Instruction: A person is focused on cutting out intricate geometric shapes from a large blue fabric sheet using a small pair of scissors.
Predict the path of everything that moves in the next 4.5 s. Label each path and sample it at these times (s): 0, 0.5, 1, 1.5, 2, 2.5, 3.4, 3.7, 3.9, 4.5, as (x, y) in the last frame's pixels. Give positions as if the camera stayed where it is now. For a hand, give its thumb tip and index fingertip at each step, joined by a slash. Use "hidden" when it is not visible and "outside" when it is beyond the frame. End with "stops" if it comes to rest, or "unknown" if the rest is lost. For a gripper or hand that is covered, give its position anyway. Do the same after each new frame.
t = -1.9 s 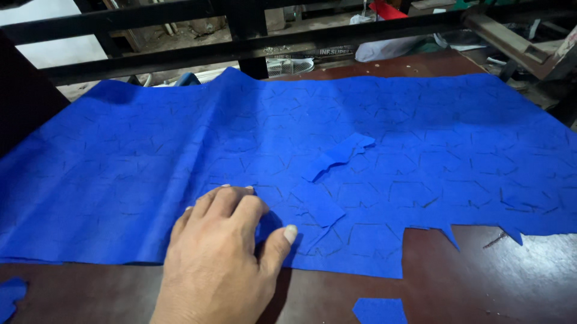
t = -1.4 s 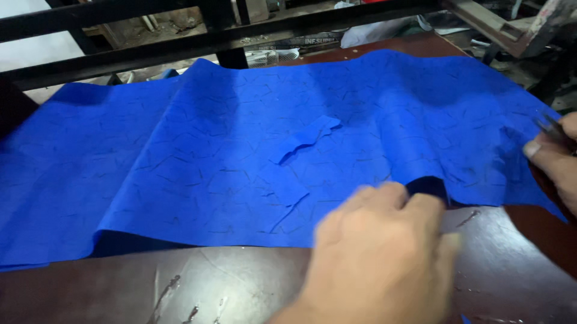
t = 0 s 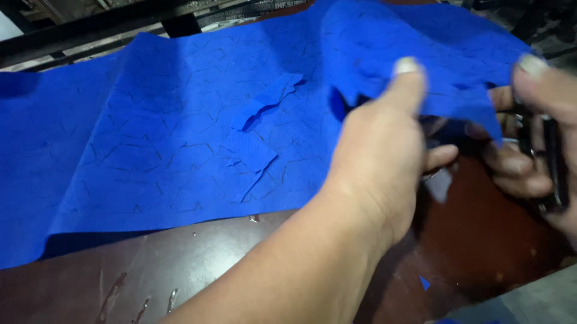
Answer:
small black thread snips: (561, 101) (541, 120) (498, 152) (499, 150) (506, 151) (498, 147) (520, 118) (499, 145) stops
left hand: (405, 59)/(434, 87) (403, 78)/(419, 103) (423, 100)/(435, 120) (423, 101)/(437, 121) (426, 98)/(431, 118) (418, 107)/(433, 125) (411, 124)/(422, 136) (412, 114)/(433, 137) (415, 118)/(433, 135) (428, 106)/(433, 129)

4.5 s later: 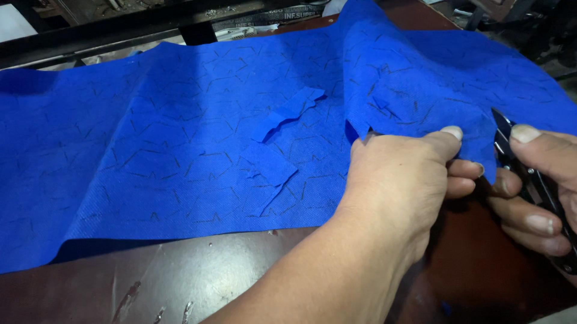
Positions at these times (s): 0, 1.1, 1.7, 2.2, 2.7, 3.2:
small black thread snips: (530, 176) (530, 177) (529, 175) (529, 173) (556, 130) (530, 144)
left hand: (459, 127)/(462, 150) (460, 125)/(464, 153) (464, 123)/(466, 154) (467, 125)/(471, 154) (460, 129)/(468, 156) (454, 129)/(476, 151)
right hand: (515, 130)/(495, 170) (511, 127)/(500, 177) (506, 123)/(500, 173) (505, 122)/(502, 172) (540, 154)/(522, 146) (516, 114)/(489, 152)

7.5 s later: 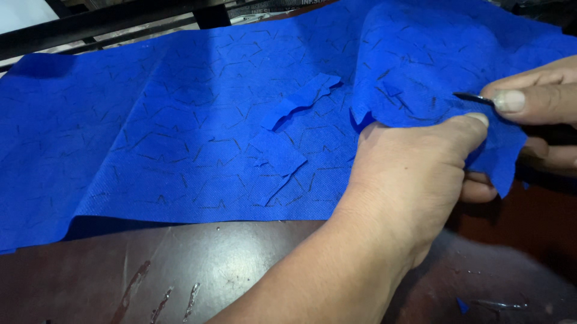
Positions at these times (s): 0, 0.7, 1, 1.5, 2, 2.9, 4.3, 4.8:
large blue fabric sheet: (270, 124) (272, 121) (271, 121) (274, 122) (277, 122) (283, 126) stops
small black thread snips: (509, 110) (516, 99) (528, 114) (539, 127) outside (560, 163) (558, 152) (562, 149)
left hand: (485, 119)/(493, 118) (442, 96)/(447, 126) (464, 112)/(447, 135) (446, 102)/(435, 127) (446, 88)/(441, 106) (500, 74)/(527, 126) (513, 84)/(545, 140) (510, 77)/(550, 140)
right hand: (495, 99)/(510, 154) (505, 99)/(502, 142) (511, 97)/(507, 149) (520, 99)/(490, 136) outside/(554, 152) (562, 92)/(536, 160) (547, 82)/(532, 130) (551, 77)/(531, 138)

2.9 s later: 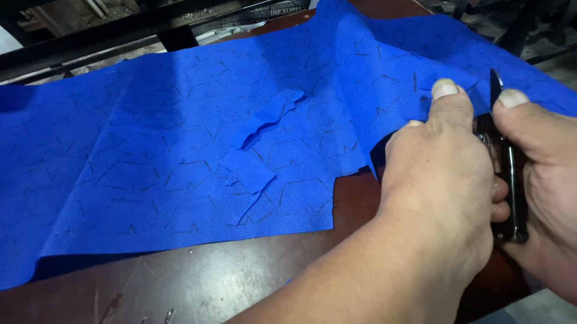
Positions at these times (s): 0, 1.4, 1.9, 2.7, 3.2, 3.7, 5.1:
small black thread snips: (507, 157) (505, 147) (510, 143) (514, 161) (496, 98) (507, 100) (485, 171)
left hand: (443, 81)/(472, 127) (458, 88)/(490, 138) (454, 83)/(493, 138) (432, 85)/(472, 130) (414, 89)/(439, 135) (407, 100)/(416, 144) (407, 94)/(415, 127)
right hand: (502, 92)/(485, 157) (490, 83)/(481, 128) (494, 78)/(483, 135) (505, 110)/(497, 155) (455, 110)/(459, 118) (461, 134)/(465, 108) (485, 120)/(438, 149)

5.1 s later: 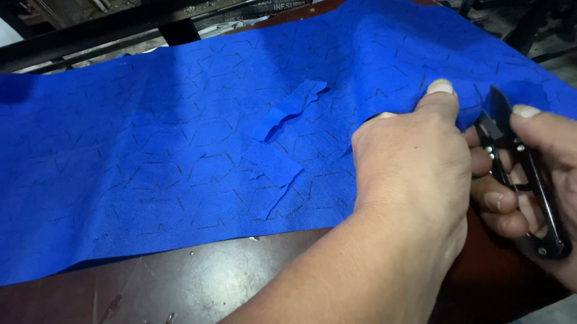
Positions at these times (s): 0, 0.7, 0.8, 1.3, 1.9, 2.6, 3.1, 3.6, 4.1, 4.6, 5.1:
large blue fabric sheet: (266, 133) (267, 134) (267, 134) (267, 133) (268, 133) (267, 130) (235, 131) stops
small black thread snips: (516, 162) (511, 150) (510, 152) (509, 146) (521, 161) (516, 101) (513, 49) (394, 139) (379, 153) (389, 135) (392, 136)
small blue fabric cutout: hidden hidden hidden hidden hidden (565, 108) (414, 57) (293, 103) (291, 107) (303, 128) (301, 117)
left hand: (444, 82)/(449, 117) (462, 78)/(485, 133) (463, 78)/(483, 131) (466, 73)/(484, 135) (445, 66)/(463, 124) (393, 89)/(427, 125) (401, 30)/(385, 77) (306, 98)/(288, 95) (297, 96)/(290, 102) (314, 123)/(308, 114) (308, 105)/(310, 104)
right hand: (516, 110)/(464, 141) (499, 94)/(487, 133) (493, 97)/(487, 132) (498, 93)/(494, 124) (535, 100)/(477, 153) (553, 77)/(574, 116) (449, 33)/(463, 11) (379, 93)/(349, 104) (357, 103)/(332, 131) (355, 94)/(361, 141) (362, 97)/(341, 128)

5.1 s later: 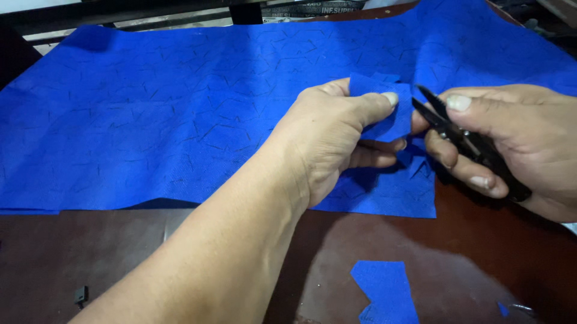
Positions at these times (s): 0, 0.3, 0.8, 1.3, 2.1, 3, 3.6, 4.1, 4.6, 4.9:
small black thread snips: (467, 142) (468, 143) (467, 148) (468, 147) (460, 147) (460, 147) (459, 146) (455, 148) (477, 129) (479, 120)
small blue fabric cutout: (383, 108) (395, 109) (386, 109) (390, 107) (392, 108) (393, 110) (400, 114) (401, 116) (409, 125) (430, 127)
left hand: (396, 96)/(394, 97) (408, 104)/(408, 108) (400, 98)/(378, 109) (402, 107)/(382, 113) (406, 109)/(394, 107) (408, 110)/(396, 106) (411, 117)/(384, 116) (415, 120)/(395, 125) (429, 130)/(394, 102) (453, 131)/(409, 136)
right hand: (445, 100)/(410, 128) (444, 101)/(425, 140) (452, 103)/(411, 135) (443, 106)/(412, 141) (434, 107)/(425, 149) (435, 107)/(423, 151) (432, 108)/(444, 163) (428, 109)/(441, 159) (472, 71)/(428, 107) (439, 105)/(448, 101)

